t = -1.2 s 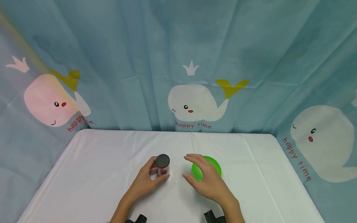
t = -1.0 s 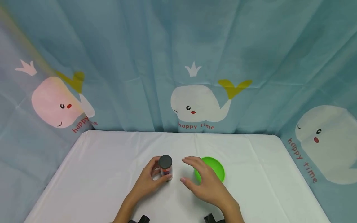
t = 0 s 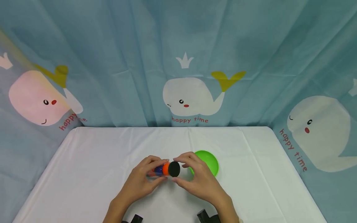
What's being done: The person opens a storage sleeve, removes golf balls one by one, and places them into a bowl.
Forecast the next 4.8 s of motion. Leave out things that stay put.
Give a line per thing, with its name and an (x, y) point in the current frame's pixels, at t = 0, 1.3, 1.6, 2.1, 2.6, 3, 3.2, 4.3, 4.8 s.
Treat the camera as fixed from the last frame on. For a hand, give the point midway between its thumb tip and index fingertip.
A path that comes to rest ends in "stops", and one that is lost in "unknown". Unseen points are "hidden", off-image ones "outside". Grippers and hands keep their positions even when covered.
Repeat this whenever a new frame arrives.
clear plastic storage tube: (161, 170) (158, 171) (159, 171) (156, 170) (158, 171) (158, 174) (158, 174) (155, 174) (153, 175)
blue golf ball: (160, 170) (156, 172) (158, 172) (154, 171) (157, 173) (157, 175) (157, 175) (153, 174) (152, 175)
orange golf ball: (152, 173) hidden hidden hidden hidden hidden hidden (143, 176) (141, 178)
left hand: (164, 172) (162, 174) (163, 174) (160, 174) (162, 175) (162, 176) (163, 176) (157, 177) (155, 179)

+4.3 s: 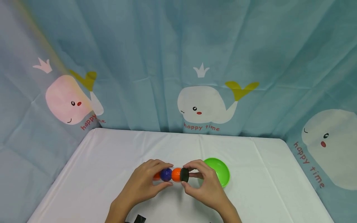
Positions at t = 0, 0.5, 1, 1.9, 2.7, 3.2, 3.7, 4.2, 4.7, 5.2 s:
orange golf ball: (177, 175) (176, 176) (176, 177) (176, 175) (176, 176) (178, 177) (178, 178) (178, 177) (178, 176) (172, 168)

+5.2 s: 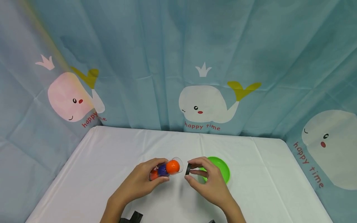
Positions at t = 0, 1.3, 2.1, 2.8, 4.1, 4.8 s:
black round cap: (188, 170) (179, 173) (178, 176) (177, 176) stops
right hand: (183, 172) (173, 175) (174, 178) (171, 176) (176, 170) (174, 172)

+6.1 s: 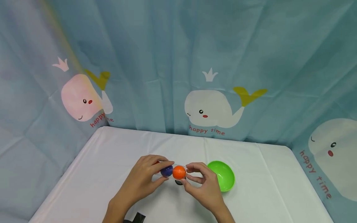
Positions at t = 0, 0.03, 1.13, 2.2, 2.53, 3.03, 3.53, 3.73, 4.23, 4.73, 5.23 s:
orange golf ball: (179, 173) (179, 172) (182, 172) (188, 170) (190, 168) (206, 162) (211, 162) (213, 162) (217, 163) (219, 163) (220, 164)
orange golf ball: (157, 164) (157, 164) (155, 163) (153, 169) (153, 170) (151, 169) (152, 169) stops
left hand: (167, 174) (167, 174) (163, 173) (165, 172) (164, 171) (161, 169) (163, 170) stops
right hand: (180, 175) (179, 175) (179, 174) (186, 169) (189, 170) (204, 164) (209, 163) (211, 163) (215, 163) stops

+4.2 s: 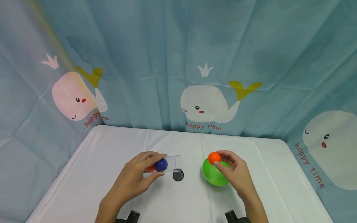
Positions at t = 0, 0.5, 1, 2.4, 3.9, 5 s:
orange golf ball: (215, 159) (217, 158) (218, 159) (217, 159) (214, 173) (214, 173)
right hand: (212, 159) (214, 159) (214, 159) (211, 162) (214, 162) (197, 163)

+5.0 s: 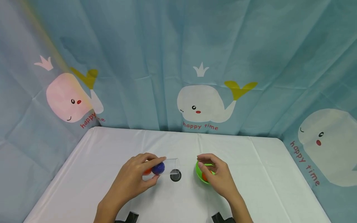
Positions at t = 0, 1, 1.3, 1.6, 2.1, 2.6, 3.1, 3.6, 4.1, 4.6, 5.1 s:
blue golf ball: (158, 168) (161, 167) (160, 166) (159, 167) (160, 165) (167, 165) (180, 167) (182, 167) (189, 164) (196, 160) (203, 157)
orange golf ball: (147, 170) (150, 164) (149, 162) (150, 163) (152, 164) (155, 165) (166, 165) (165, 165) (162, 164) (148, 167) (148, 167)
right hand: (194, 163) (177, 168) (176, 168) (175, 169) (176, 170) (175, 168) (175, 168) (178, 169) (185, 165) (193, 161) (201, 158)

